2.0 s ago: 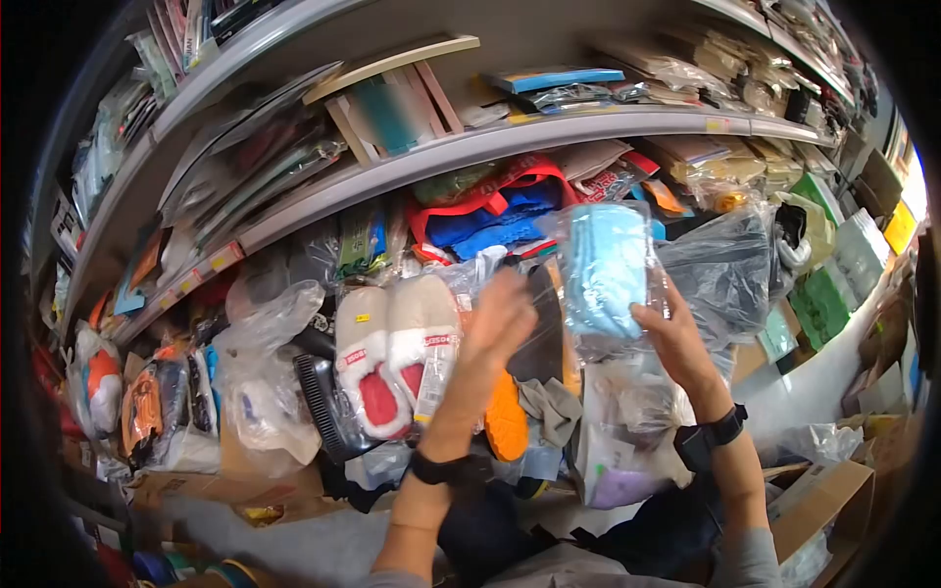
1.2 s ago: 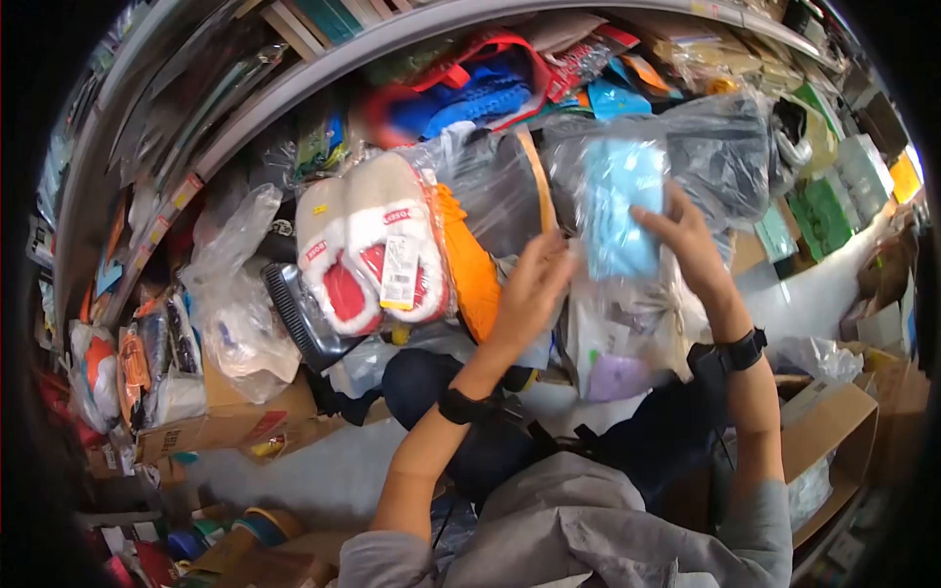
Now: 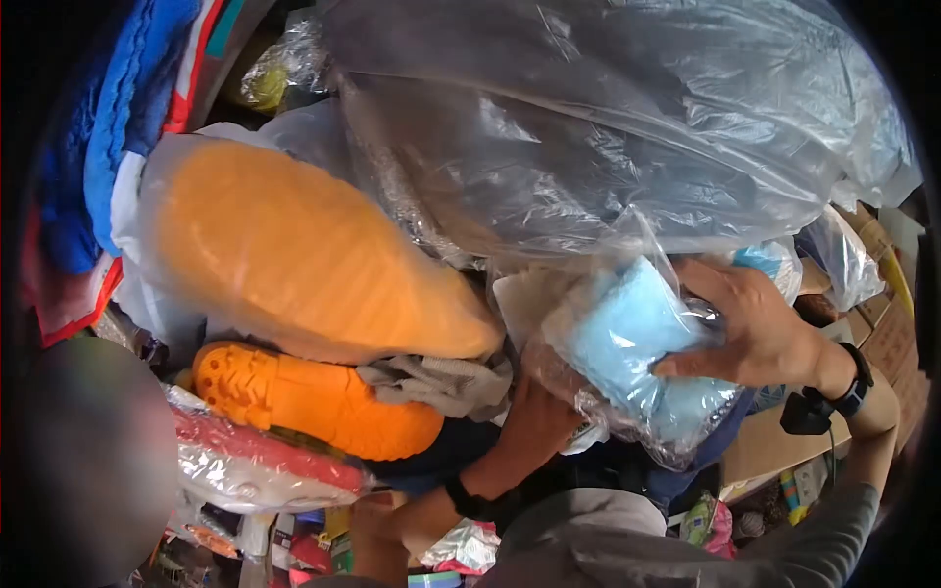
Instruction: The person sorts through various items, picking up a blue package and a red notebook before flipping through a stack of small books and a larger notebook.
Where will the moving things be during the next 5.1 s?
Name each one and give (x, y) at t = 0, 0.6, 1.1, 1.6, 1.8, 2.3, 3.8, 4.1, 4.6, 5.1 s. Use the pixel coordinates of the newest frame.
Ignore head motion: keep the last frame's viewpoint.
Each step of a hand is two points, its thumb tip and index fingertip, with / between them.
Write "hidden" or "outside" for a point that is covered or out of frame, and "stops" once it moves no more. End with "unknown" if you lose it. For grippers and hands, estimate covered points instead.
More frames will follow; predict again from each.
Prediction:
light blue package in clear plastic: (643, 350) (631, 345) (707, 546) outside outside hidden hidden hidden hidden hidden
left hand: (590, 404)/(597, 371) (586, 414)/(590, 388) (693, 565)/(658, 498) outside/(647, 566) outside unknown
right hand: (667, 370)/(663, 285) (644, 342)/(646, 266) (719, 541)/(718, 453) (820, 500)/(818, 449) unknown

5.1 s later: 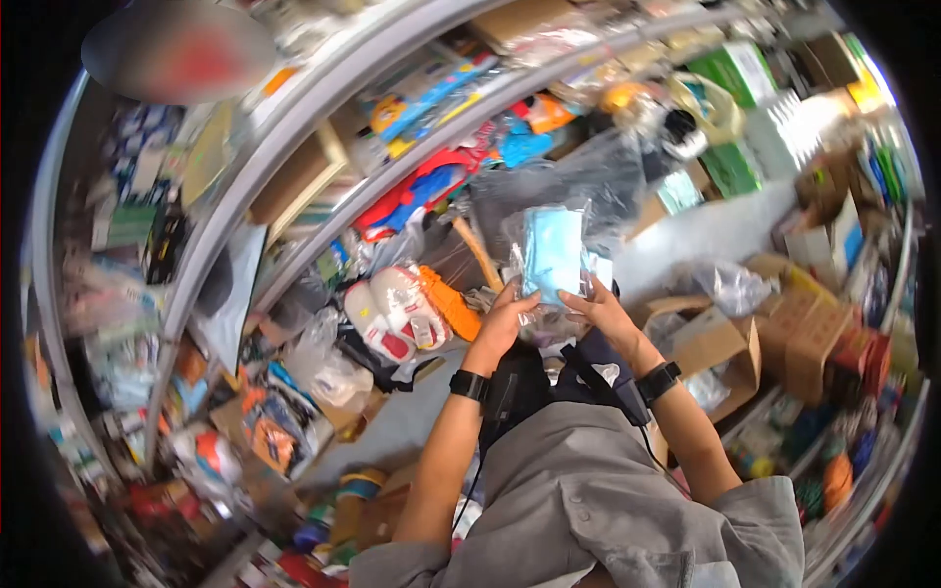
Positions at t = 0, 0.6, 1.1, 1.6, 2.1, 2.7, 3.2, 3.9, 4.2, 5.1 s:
light blue package in clear plastic: (553, 256) (706, 390) (717, 375) stops
brown paper pack in clear plastic: (532, 26) (532, 26) (532, 26) (532, 26) (540, 33) (538, 25) (533, 24) (498, 53) (424, 98) (422, 106)
left hand: (536, 292)/(536, 275) (557, 315)/(557, 312) (553, 297)/(555, 296) (523, 267)/(528, 265) (513, 294)/(519, 293) (498, 285)/(504, 281) (495, 297)/(500, 294) (501, 299)/(506, 298) (498, 311)/(503, 308) (501, 310)/(505, 309)
right hand: (564, 294)/(569, 273) (705, 397)/(699, 393) (678, 322)/(672, 326) (588, 81)/(585, 90) (534, 21)/(536, 37) (540, 7)/(535, 7) (520, 3)/(513, 7) (471, 49)/(462, 52) (409, 105)/(410, 111) (539, 32)/(533, 42)

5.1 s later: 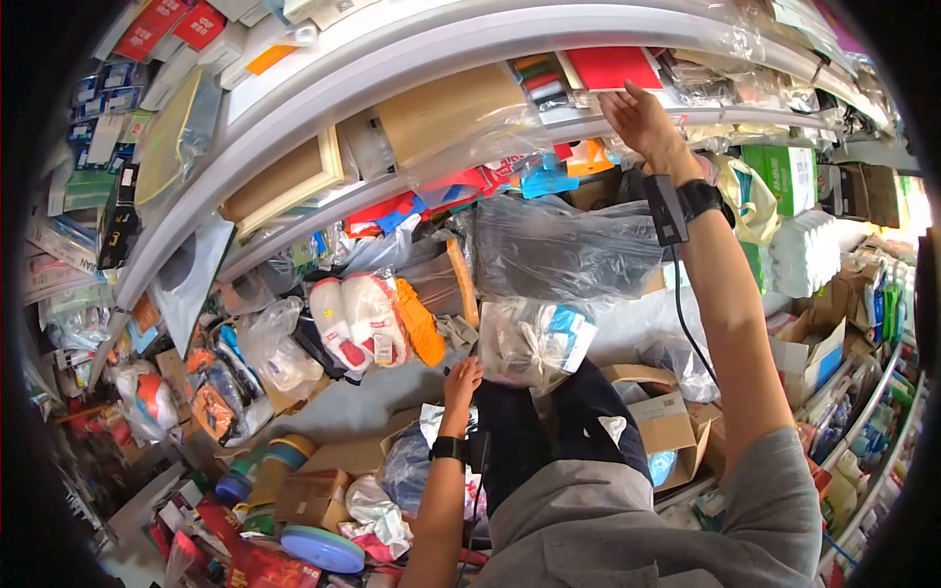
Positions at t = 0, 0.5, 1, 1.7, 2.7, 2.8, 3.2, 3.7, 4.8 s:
pack of plain red envelopes: hidden hidden hidden (631, 48) (597, 221) (599, 228) (590, 209) (614, 228) outside
pack of red envelopes with gold design: hidden hidden hidden hidden hidden hidden (669, 25) (677, 164) outside
left hand: (472, 362)/(476, 359) (477, 357)/(481, 355) (490, 358)/(493, 358) (537, 267)/(545, 261) (593, 239)/(598, 237) (594, 246)/(601, 245) (589, 232)/(593, 229) (612, 262)/(608, 240) unknown
right hand: (627, 81)/(614, 89) (614, 66)/(608, 80) (643, 44)/(632, 36) (650, 63)/(643, 62) (646, 36)/(657, 30) (645, 33)/(659, 31) (673, 28)/(696, 23) (712, 182)/(720, 195) (792, 380)/(786, 355)

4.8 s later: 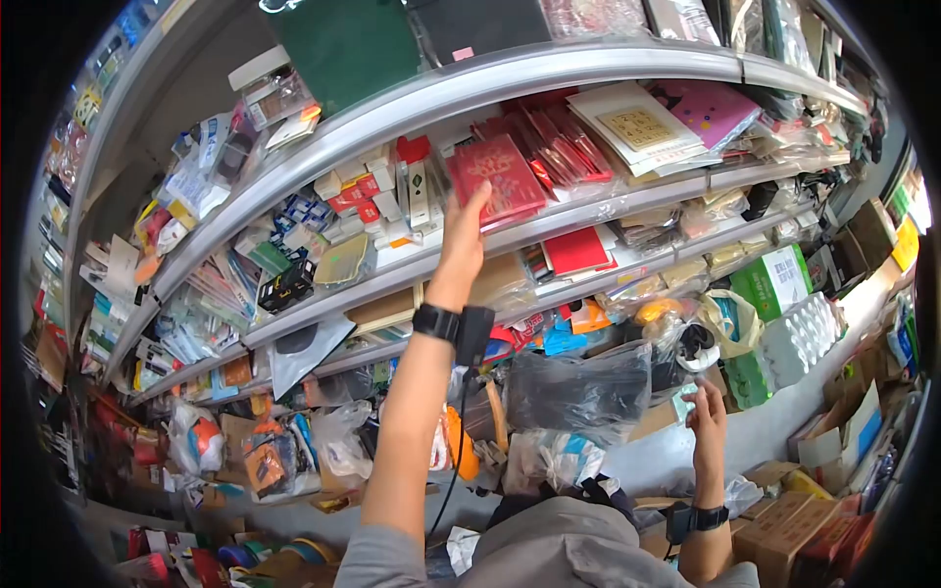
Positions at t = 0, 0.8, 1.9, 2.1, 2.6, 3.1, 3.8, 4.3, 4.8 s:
pack of plain red envelopes: (488, 188) (533, 131) hidden hidden hidden hidden hidden hidden hidden
pack of red envelopes with gold design: (500, 176) (542, 122) (554, 124) stops
left hand: (485, 185)/(478, 178) (525, 122)/(494, 119) (574, 225)/(575, 218) (594, 282)/(595, 276) (580, 250)/(578, 244) (554, 207)/(550, 207) (546, 194)/(538, 191) (580, 240)/(577, 237) (593, 247)/(578, 220)
right hand: (700, 392)/(696, 381) (714, 417)/(712, 409) (667, 408)/(666, 401) (640, 403)/(640, 396) (630, 408)/(628, 403) (642, 413)/(639, 412) (646, 410)/(642, 411) (647, 402)/(642, 403) (647, 401)/(643, 401)

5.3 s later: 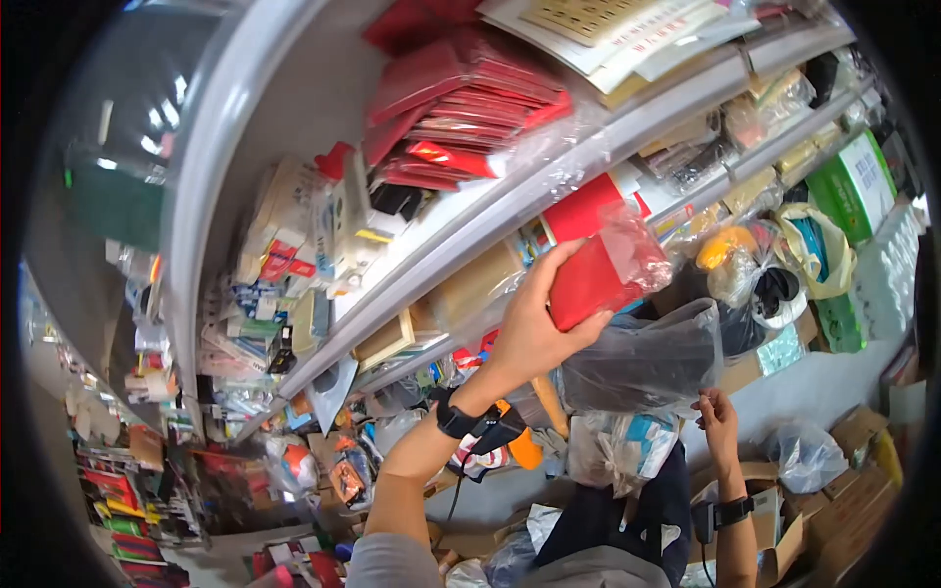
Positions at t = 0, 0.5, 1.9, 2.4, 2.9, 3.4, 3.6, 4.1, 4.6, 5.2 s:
small red packet in clear wrap: (607, 270) (304, 197) hidden hidden (372, 114) stops
red notebook with gold emblem: (582, 207) (582, 207) (582, 207) (582, 207) (582, 207) (582, 207) (582, 204) (633, 259) (696, 338) (695, 380)
left hand: (603, 316)/(575, 244) (318, 221)/(313, 202) (435, 96)/(398, 56) (427, 64)/(395, 60) (481, 288)/(488, 291) (567, 239)/(578, 244) (562, 229)/(575, 238) (605, 313)/(607, 309) (573, 251)/(554, 245) (567, 250)/(548, 244)
right hand: (704, 398)/(700, 393) (674, 419)/(671, 416) (685, 434)/(683, 429) (682, 432)/(679, 427) (680, 426)/(678, 423) (687, 423)/(684, 420) (702, 425)/(698, 423) (704, 374)/(693, 373) (711, 359)/(711, 345) (713, 394)/(710, 380)

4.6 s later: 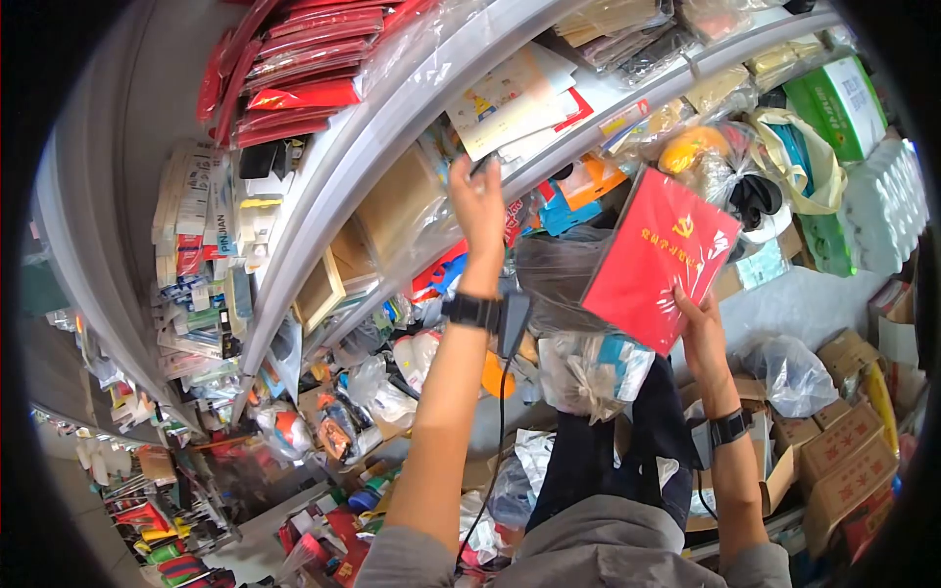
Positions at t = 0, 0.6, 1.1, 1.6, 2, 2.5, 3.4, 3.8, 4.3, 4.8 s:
red notebook with gold emblem: (662, 259) (664, 308) (748, 317) (775, 384) (558, 462) (628, 464) (591, 441) (627, 414) (686, 394) (665, 407)
left hand: (496, 166)/(474, 162) (490, 166)/(469, 161) (550, 377)/(543, 364) (535, 428)/(536, 416) (509, 454)/(538, 434) (603, 483)/(602, 455) (576, 468)/(576, 445) (613, 450)/(613, 428) (674, 432)/(669, 409) (659, 444)/(652, 422)
right hand: (682, 287)/(680, 268) (686, 327)/(682, 309) (765, 333)/(766, 317) (789, 418)/(794, 394) (597, 457)/(592, 441) (661, 438)/(648, 430) (745, 279)/(754, 252) (741, 209)/(733, 161) (752, 188)/(731, 170) (727, 207)/(705, 177)

